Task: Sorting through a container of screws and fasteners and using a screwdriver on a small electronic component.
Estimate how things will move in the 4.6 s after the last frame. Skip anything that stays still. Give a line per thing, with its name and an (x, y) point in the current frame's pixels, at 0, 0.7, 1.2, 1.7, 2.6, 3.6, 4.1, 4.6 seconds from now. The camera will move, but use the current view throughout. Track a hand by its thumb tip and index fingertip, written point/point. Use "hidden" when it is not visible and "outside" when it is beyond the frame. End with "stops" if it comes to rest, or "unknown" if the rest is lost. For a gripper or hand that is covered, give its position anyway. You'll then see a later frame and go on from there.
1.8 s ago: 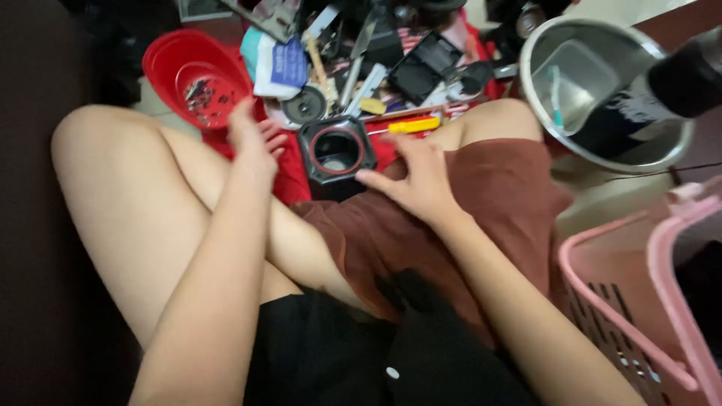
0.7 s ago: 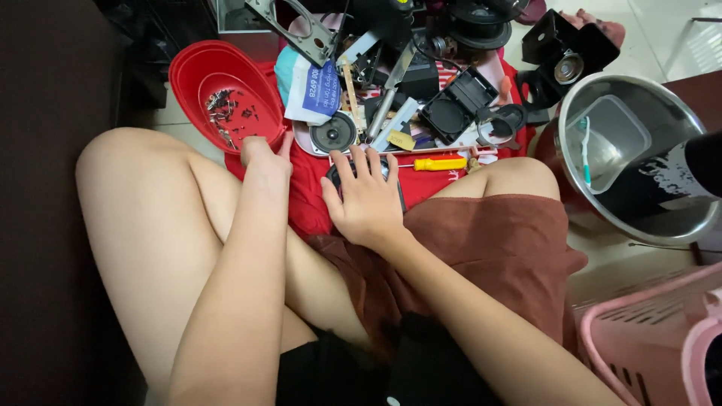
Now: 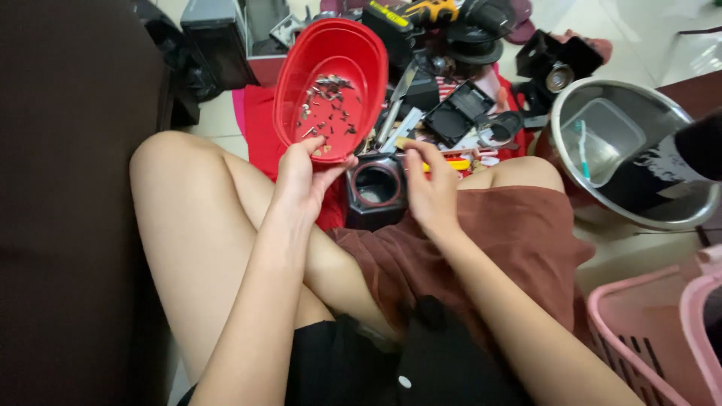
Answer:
red oval plastic tub of screws: (331, 90) (438, 202) (442, 182) (424, 184) (401, 204) (434, 189) (448, 183) (456, 195)
left hand: (323, 136)/(318, 138) (387, 158)/(370, 193) (315, 119)/(350, 180) (285, 125)/(322, 151) (327, 135)/(343, 153) (351, 201)/(355, 169) (406, 258)/(369, 165) (408, 266)/(368, 168)
right hand: (410, 154)/(400, 147) (562, 168)/(495, 163) (513, 170)/(488, 169) (502, 174)/(481, 170) (484, 186)/(475, 175) (518, 177)/(499, 171) (532, 172)/(515, 164) (546, 165)/(540, 161)

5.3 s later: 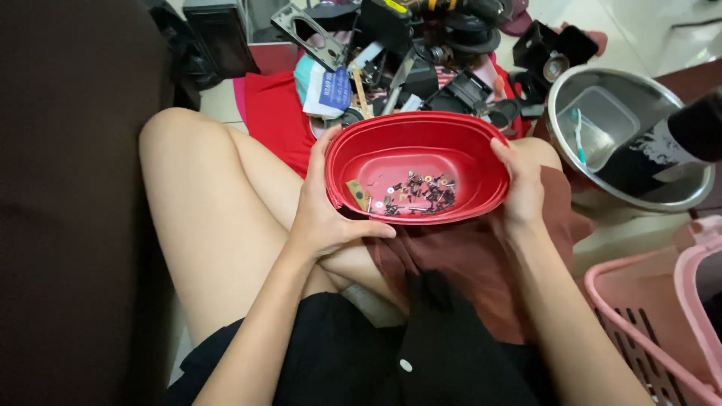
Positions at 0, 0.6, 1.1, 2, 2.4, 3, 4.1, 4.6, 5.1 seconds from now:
red oval plastic tub of screws: (417, 168) (418, 181) (424, 203) (423, 197) (424, 197) (426, 198) (426, 199) (424, 198) (419, 198)
left hand: (397, 239)/(341, 126) (396, 238)/(341, 127) (399, 244)/(362, 150) (399, 248)/(373, 154) (396, 254)/(375, 155) (397, 252)/(374, 156) (398, 253)/(373, 156) (394, 255)/(373, 157) (391, 254)/(369, 155)
right hand: (496, 133)/(496, 136) (503, 154)/(496, 150) (499, 156)/(488, 141) (463, 182)/(462, 165) (455, 211)/(439, 200) (449, 212)/(436, 202) (449, 212)/(452, 212) (461, 209)/(451, 203) (448, 213)/(438, 206)

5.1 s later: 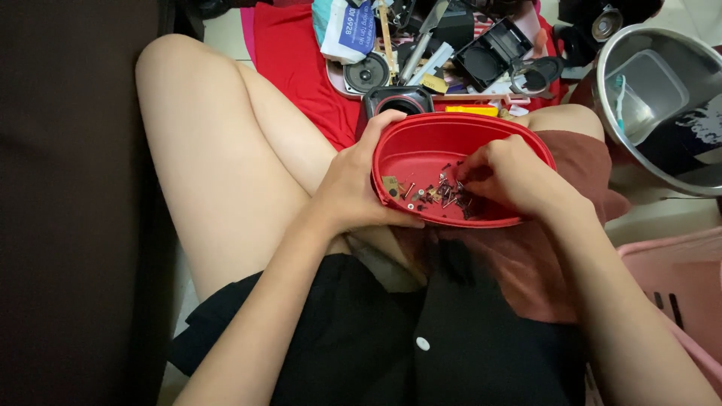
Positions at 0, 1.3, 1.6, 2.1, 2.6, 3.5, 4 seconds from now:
right hand: (476, 190)/(465, 182) (561, 154)/(541, 148) (523, 157)/(521, 166) (473, 185)/(475, 176) (474, 189)/(472, 180) (538, 166)/(545, 169) (480, 186)/(474, 180)

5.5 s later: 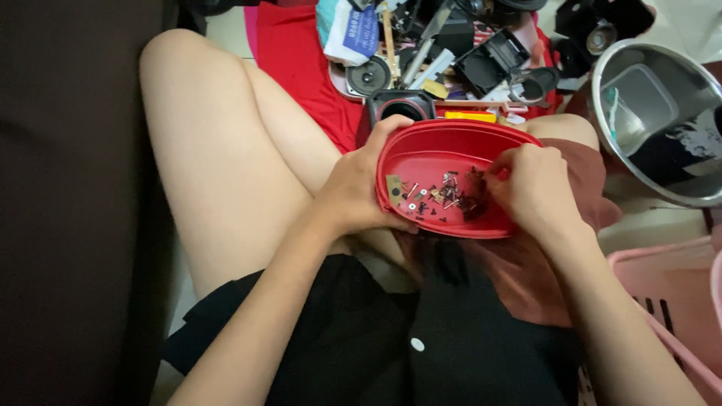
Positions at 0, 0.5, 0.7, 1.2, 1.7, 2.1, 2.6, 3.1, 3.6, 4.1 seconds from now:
red oval plastic tub of screws: (463, 178) (453, 180) (452, 179) (453, 178) (450, 176) (447, 176) (468, 179) (488, 179) (494, 181) (551, 193)
left hand: (413, 235)/(410, 125) (416, 234)/(409, 123) (416, 234)/(408, 124) (419, 230)/(409, 122) (414, 237)/(410, 122) (413, 233)/(407, 119) (423, 235)/(412, 122) (424, 232)/(413, 125) (420, 241)/(408, 123) (438, 243)/(406, 137)
right hand: (497, 180)/(499, 172) (493, 180)/(501, 174) (493, 178)/(501, 169) (484, 181)/(488, 174) (499, 183)/(502, 168) (493, 178)/(491, 169) (492, 180)/(484, 179) (480, 189)/(478, 189) (583, 127)/(586, 128) (596, 135)/(604, 167)

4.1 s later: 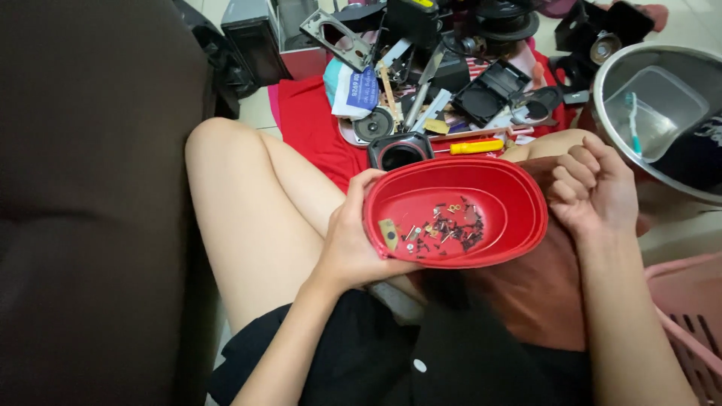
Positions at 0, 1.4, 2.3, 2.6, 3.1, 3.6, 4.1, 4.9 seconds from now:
red oval plastic tub of screws: (455, 212) (308, 95) (299, 104) stops
left hand: (429, 262)/(387, 172) (345, 110)/(277, 129) (340, 136)/(291, 143) (352, 153)/(311, 128) (410, 203)/(423, 203) (411, 204)/(428, 207) (418, 191)/(437, 197) (433, 190)/(448, 194)
right hand: (589, 138)/(605, 168) (526, 169)/(511, 159) (522, 162)/(502, 147) (474, 156)/(470, 175) (409, 209)/(410, 218) (426, 211)/(427, 218) (424, 209)/(414, 207) (442, 193)/(430, 174)

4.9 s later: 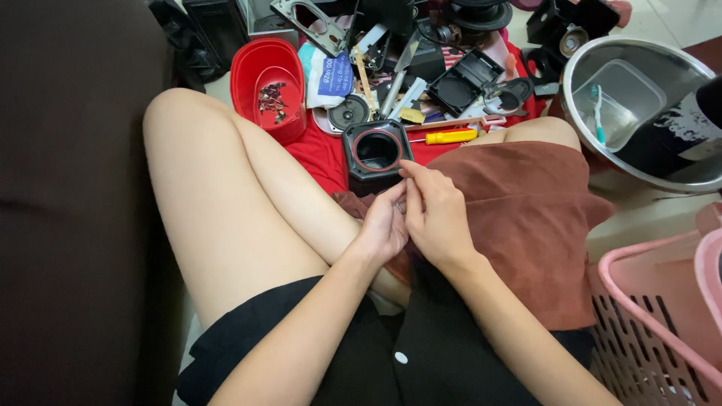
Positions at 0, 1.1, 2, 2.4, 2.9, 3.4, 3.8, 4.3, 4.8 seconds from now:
right hand: (411, 181)/(398, 162) (414, 188)/(415, 184) (413, 156)/(412, 150) (406, 163)/(404, 158) (406, 166)/(404, 158) (409, 184)/(405, 181) (402, 210)/(401, 203) (398, 206)/(402, 199) (419, 190)/(419, 184)

